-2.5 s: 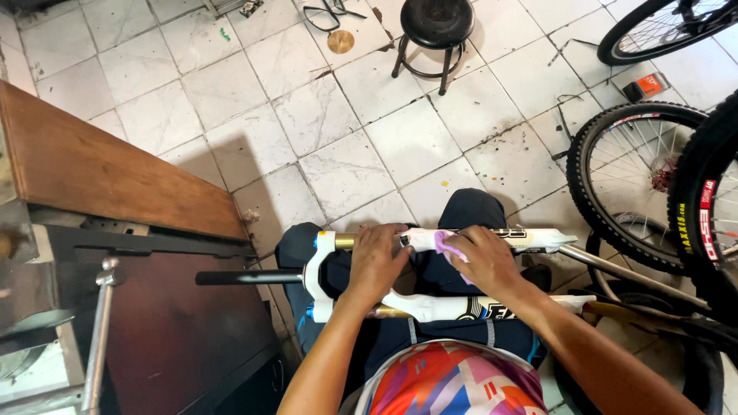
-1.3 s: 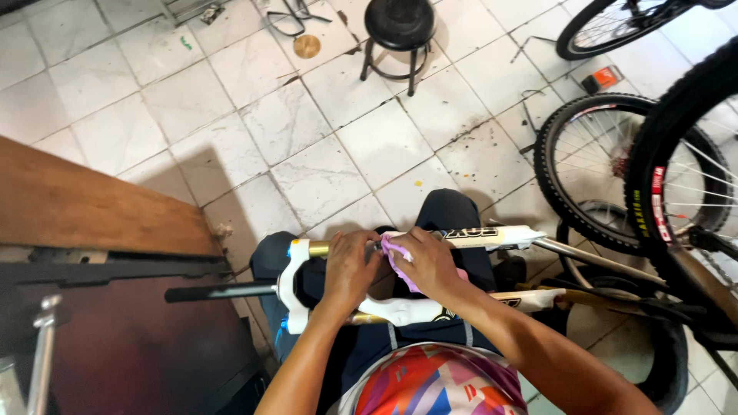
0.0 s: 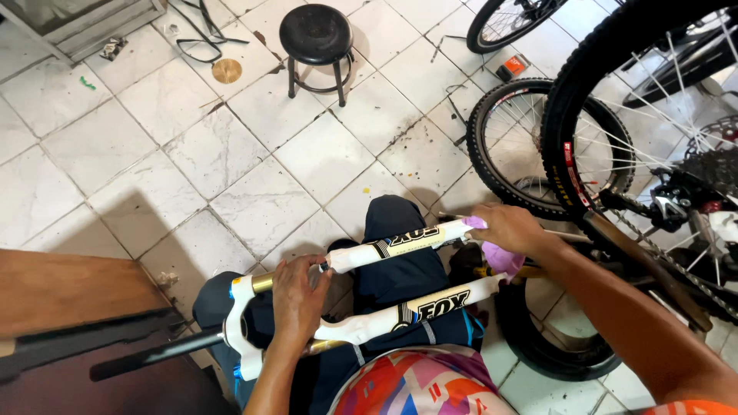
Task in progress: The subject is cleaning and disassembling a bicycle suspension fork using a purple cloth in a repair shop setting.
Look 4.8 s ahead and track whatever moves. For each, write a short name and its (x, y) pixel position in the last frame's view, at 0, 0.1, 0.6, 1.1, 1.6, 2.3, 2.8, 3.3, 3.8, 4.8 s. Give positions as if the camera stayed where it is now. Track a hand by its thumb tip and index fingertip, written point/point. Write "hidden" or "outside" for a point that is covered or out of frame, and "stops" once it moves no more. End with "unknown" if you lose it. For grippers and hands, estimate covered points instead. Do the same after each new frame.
white Fox suspension fork: (344, 261) (345, 258) (345, 259) (343, 259) (336, 264) (311, 290) stops
purple cloth: (496, 251) (502, 252) (400, 230) (447, 234) (349, 259) (274, 235) (336, 242) (341, 293) (376, 213) (364, 232)
left hand: (328, 273)/(324, 264) (329, 272)/(325, 262) (329, 274)/(324, 265) (330, 270)/(323, 261) (330, 266)/(319, 258) (280, 232)/(289, 214) (356, 253)/(348, 235) (365, 284)/(358, 280) (363, 285)/(343, 237) (353, 268)/(356, 234)
right hand: (471, 236)/(477, 224) (472, 228)/(480, 219) (398, 233)/(399, 232) (434, 243)/(428, 215) (343, 258)/(348, 236) (348, 275)/(315, 265) (322, 274)/(314, 207) (336, 282)/(316, 223) (364, 226)/(365, 199) (372, 235)/(369, 219)

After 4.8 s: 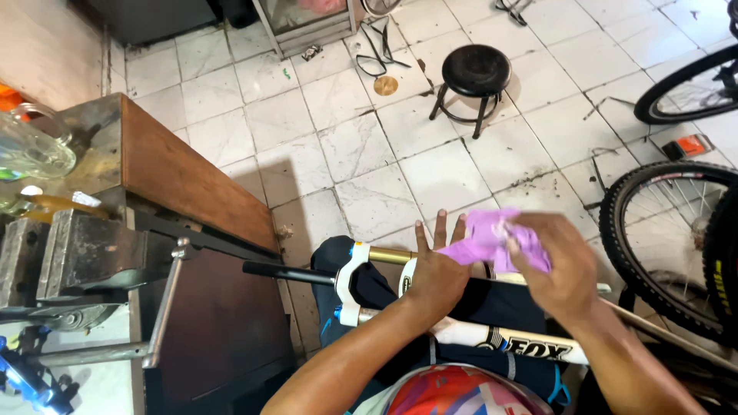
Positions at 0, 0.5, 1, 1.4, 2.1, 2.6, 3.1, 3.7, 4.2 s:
purple cloth: (496, 240) (475, 292) (471, 274) (459, 255) (458, 293) (460, 292) (458, 292) (459, 297) (459, 300)
left hand: (464, 274)/(476, 247) (467, 292)/(479, 264) (491, 289)/(490, 259) (449, 238)/(473, 236) (472, 306)/(469, 273) (471, 306)/(468, 271) (474, 309)/(469, 273) (467, 296)/(461, 271) (467, 309)/(464, 279)
right hand: (503, 244)/(504, 231) (473, 272)/(477, 267) (468, 265)/(473, 264) (458, 274)/(462, 238) (589, 236)/outside (560, 198)/outside (546, 207)/outside (434, 288)/(424, 259) (450, 263)/(441, 250)

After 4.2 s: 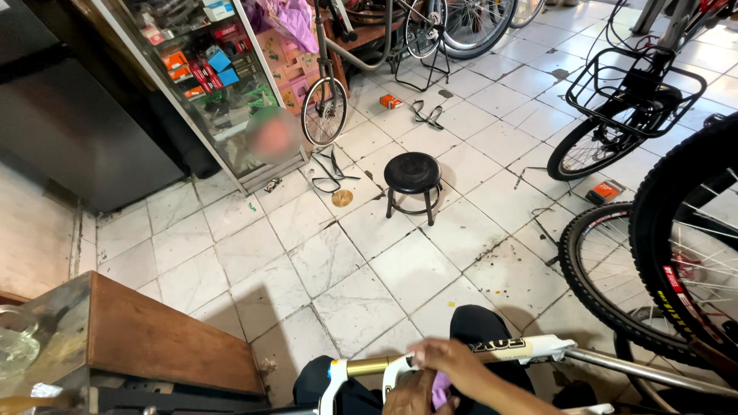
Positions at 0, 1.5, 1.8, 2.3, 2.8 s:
white Fox suspension fork: (406, 364) (406, 364) (428, 351) (422, 349) (401, 278)
purple cloth: (441, 388) (405, 350) (467, 340) (452, 345) (460, 325)
left hand: (450, 397)/(439, 364) (379, 332)/(409, 322) (407, 380)/(393, 358) (405, 369)/(392, 358) (402, 290)/(392, 262)
right hand: (417, 351)/(408, 341) (408, 364)/(396, 329) (456, 329)/(469, 333) (449, 357)/(436, 328) (451, 300)/(444, 298)

